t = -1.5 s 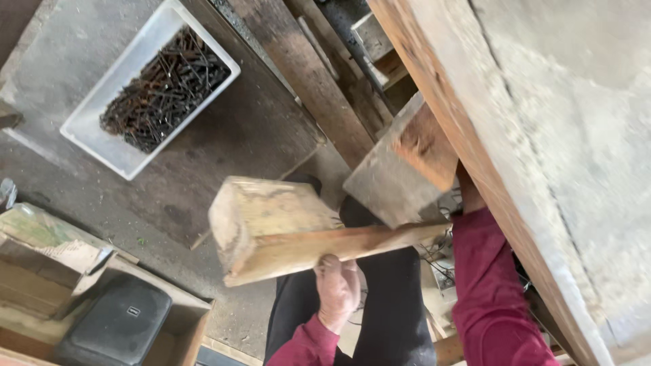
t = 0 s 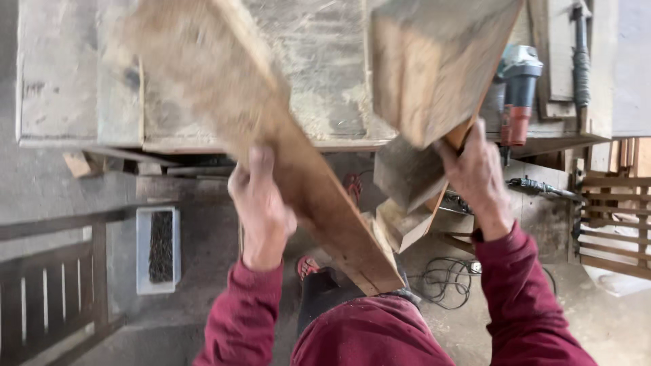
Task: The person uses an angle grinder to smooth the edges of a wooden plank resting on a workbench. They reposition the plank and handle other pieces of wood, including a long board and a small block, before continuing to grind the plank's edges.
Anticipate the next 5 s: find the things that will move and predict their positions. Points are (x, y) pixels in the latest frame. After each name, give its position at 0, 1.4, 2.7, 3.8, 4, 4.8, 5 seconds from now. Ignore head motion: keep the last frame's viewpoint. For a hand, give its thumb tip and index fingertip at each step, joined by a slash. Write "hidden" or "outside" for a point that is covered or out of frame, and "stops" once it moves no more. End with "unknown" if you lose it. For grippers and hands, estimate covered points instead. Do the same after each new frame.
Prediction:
pale wooden plank with blocks: (273, 153) outside outside stops
reddish-brown wooden plank with blocks: (432, 137) outside outside stops
left hand: (269, 161)/(271, 132) outside (285, 198)/(288, 215) outside outside outside outside
right hand: (438, 141)/(463, 124) outside outside outside outside outside outside

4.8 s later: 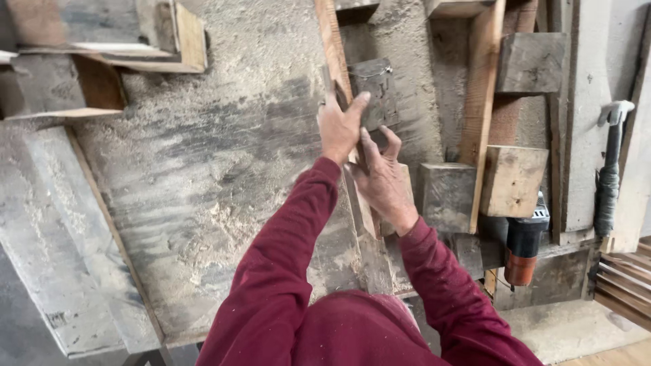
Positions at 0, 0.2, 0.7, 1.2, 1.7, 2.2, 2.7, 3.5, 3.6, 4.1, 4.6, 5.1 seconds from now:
orange-edged wooden plank with three blocks: (351, 97) (351, 99) (317, 145) (250, 207) (251, 220) (272, 219) (253, 224) (231, 209) (235, 225) (237, 229) (232, 231) (231, 231)
left hand: (368, 96)/(331, 82) (365, 121)/(341, 109) (301, 171)/(306, 153) (211, 211)/(235, 190) (244, 248)/(224, 239) (232, 202)/(236, 204) (206, 249)/(201, 243) (199, 245)/(189, 243) (199, 253)/(189, 248) (207, 266)/(187, 241) (321, 212)/(277, 165) (318, 212)/(281, 167)
right hand: (352, 168)/(364, 131) (357, 167)/(367, 126) (309, 243)/(332, 196) (272, 301)/(277, 249) (297, 274)/(294, 243) (357, 296)/(363, 271) (352, 182)/(353, 159) (285, 142)/(294, 125) (297, 159)/(305, 143) (299, 150)/(314, 150) (303, 140)/(318, 147) (301, 146)/(309, 142)

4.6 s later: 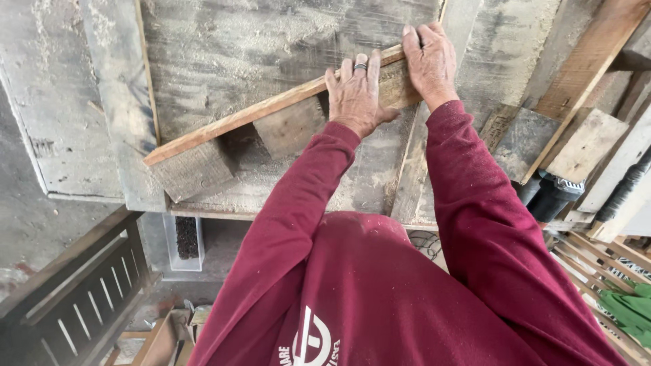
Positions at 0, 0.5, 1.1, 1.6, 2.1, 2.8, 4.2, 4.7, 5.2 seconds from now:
angle grinder with green disc: (550, 200) (550, 200) (550, 200) (560, 204) (555, 213) (528, 272) (349, 196) (284, 225) (220, 230)
left hand: (398, 117)/(373, 47) (391, 117)/(373, 52) (449, 182)/(460, 171) (525, 232)/(530, 217) (464, 228)/(461, 217) (353, 263)/(350, 247) (377, 272)/(342, 243) (304, 297)/(283, 278) (224, 252)/(234, 234)
right hand: (410, 29)/(416, 46) (411, 32)/(415, 33) (444, 209)/(451, 199) (540, 225)/(573, 220) (535, 227)/(542, 216) (506, 274)/(515, 265) (346, 237)/(346, 206) (277, 257)/(289, 228) (227, 270)/(233, 235)

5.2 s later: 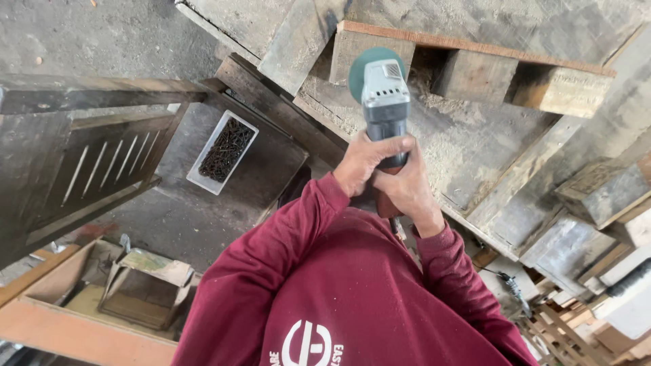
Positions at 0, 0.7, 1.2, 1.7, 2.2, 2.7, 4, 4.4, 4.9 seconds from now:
angle grinder with green disc: (388, 124) (387, 94) (375, 79) (409, 84) (431, 92) (383, 100) (366, 112) (370, 125) (391, 139)
left hand: (404, 142)/(405, 134) (405, 103)/(404, 96) (395, 84)/(394, 83) (431, 93)/(426, 88) (452, 103)/(448, 99) (403, 107)/(400, 100) (390, 131)/(389, 125) (392, 135)/(389, 126) (411, 146)/(407, 136)
right hand: (371, 169)/(391, 138) (388, 148)/(406, 86) (387, 134)/(400, 74) (410, 136)/(433, 81) (423, 143)/(449, 90) (390, 147)/(405, 89) (380, 170)/(392, 115) (380, 176)/(395, 117) (392, 183)/(412, 130)

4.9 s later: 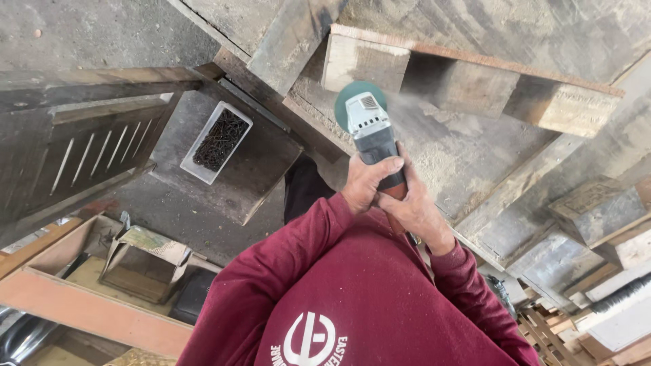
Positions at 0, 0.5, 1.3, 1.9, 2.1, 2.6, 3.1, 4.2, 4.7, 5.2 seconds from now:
angle grinder with green disc: (377, 149) (405, 150) (395, 134) (402, 151) (388, 152) (423, 146) (381, 106) (422, 119) (389, 98) (447, 100)
left hand: (396, 160)/(395, 147) (423, 166)/(422, 151) (414, 148)/(412, 134) (422, 170)/(420, 154) (412, 165)/(408, 151) (441, 164)/(436, 148) (406, 120)/(401, 108) (441, 133)/(439, 123) (411, 110)/(411, 100) (469, 116)/(466, 108)
right hand: (374, 196)/(400, 141) (391, 196)/(425, 146) (390, 184)/(421, 129) (395, 200)/(425, 148) (388, 199)/(413, 146) (413, 196)/(443, 143) (391, 166)/(411, 102) (412, 172)/(445, 115) (394, 155)/(416, 89) (439, 154)/(474, 96)

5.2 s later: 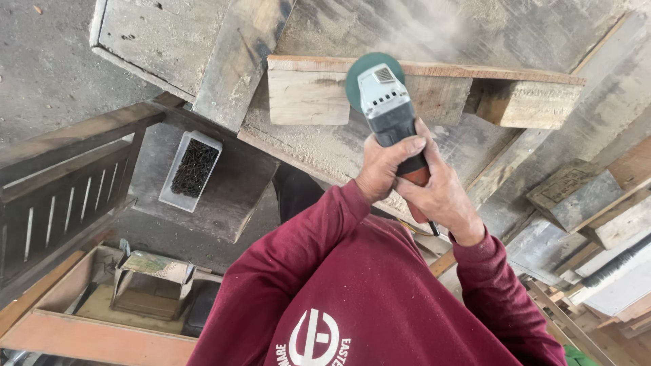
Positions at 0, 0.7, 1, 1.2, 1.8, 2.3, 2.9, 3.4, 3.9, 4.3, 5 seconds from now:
angle grinder with green disc: (394, 125) (384, 143) (376, 139) (367, 149) (343, 150) (361, 135) (350, 139) (308, 127) (315, 133) (345, 188) (424, 149)
left hand: (417, 140)/(416, 128) (409, 162)/(407, 148) (400, 160)/(398, 148) (393, 160)/(390, 146) (368, 158)/(365, 142) (386, 153)/(386, 141) (376, 145)/(373, 131) (333, 141)/(334, 128) (339, 156)/(341, 143) (365, 198)/(363, 182) (442, 168)/(439, 153)
right hand: (393, 181)/(421, 118) (384, 201)/(409, 140) (376, 200)/(401, 141) (372, 201)/(392, 139) (356, 201)/(372, 135) (363, 195)/(386, 132) (358, 192)/(377, 123) (325, 190)/(338, 120) (334, 198)/(349, 133) (349, 237)/(369, 176) (415, 205)/(447, 146)

